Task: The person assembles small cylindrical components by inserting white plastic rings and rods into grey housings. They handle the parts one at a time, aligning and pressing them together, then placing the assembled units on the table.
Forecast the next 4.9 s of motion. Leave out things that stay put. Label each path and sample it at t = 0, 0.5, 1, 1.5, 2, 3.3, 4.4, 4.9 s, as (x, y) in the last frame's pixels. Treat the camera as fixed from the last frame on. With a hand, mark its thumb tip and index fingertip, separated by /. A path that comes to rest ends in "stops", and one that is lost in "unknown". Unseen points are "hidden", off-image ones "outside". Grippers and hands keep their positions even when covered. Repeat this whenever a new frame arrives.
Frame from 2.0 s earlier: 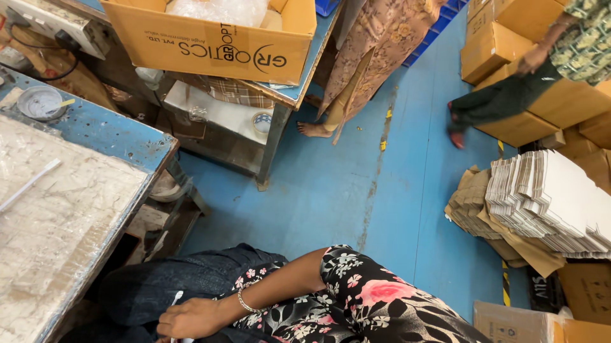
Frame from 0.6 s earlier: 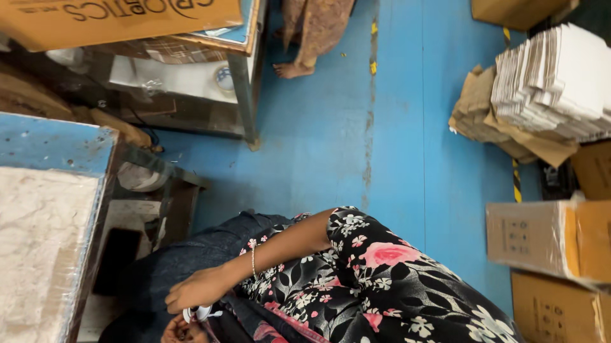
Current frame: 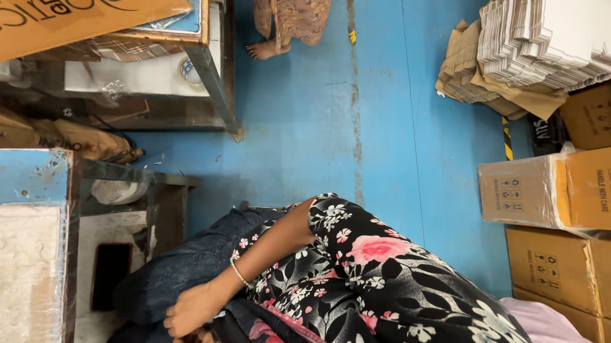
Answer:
grey cylindrical housing with white ring and cable: hidden hidden (177, 342) outside outside outside outside outside
right hand: (190, 332)/(182, 329) (185, 331)/(182, 327) outside/(158, 339) outside outside outside outside outside

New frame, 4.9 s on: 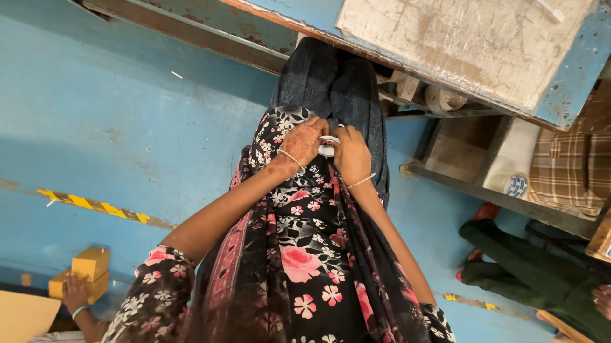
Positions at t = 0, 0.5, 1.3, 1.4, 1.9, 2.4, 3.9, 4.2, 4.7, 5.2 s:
grey cylindrical housing with white ring and cable: (327, 145) (327, 147) (328, 143) (329, 144) (326, 129) (331, 149) (327, 153) (385, 152) outside outside
left hand: (319, 137)/(323, 133) (319, 137)/(322, 136) (318, 136)/(322, 131) (317, 135)/(323, 131) (312, 133)/(310, 130) (327, 147)/(329, 135) (308, 98)/(307, 109) outside/(254, 40) (332, 1)/(334, 14) outside
right hand: (333, 142)/(335, 135) (337, 144)/(337, 140) (338, 137)/(340, 135) (339, 136)/(341, 130) (341, 147)/(344, 140) (342, 151)/(345, 144) (327, 147)/(344, 145) (389, 144)/(397, 141) outside outside

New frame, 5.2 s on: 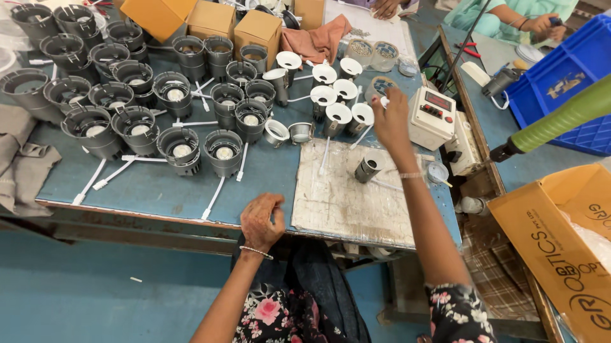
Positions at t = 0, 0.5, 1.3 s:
grey cylindrical housing with white ring and cable: (381, 103) (403, 126) (403, 126)
left hand: (279, 205)/(281, 200) (280, 265)/(301, 204) (311, 248)/(327, 243)
right hand: (375, 99)/(386, 90) (274, 267)/(260, 248) (302, 277)/(295, 243)

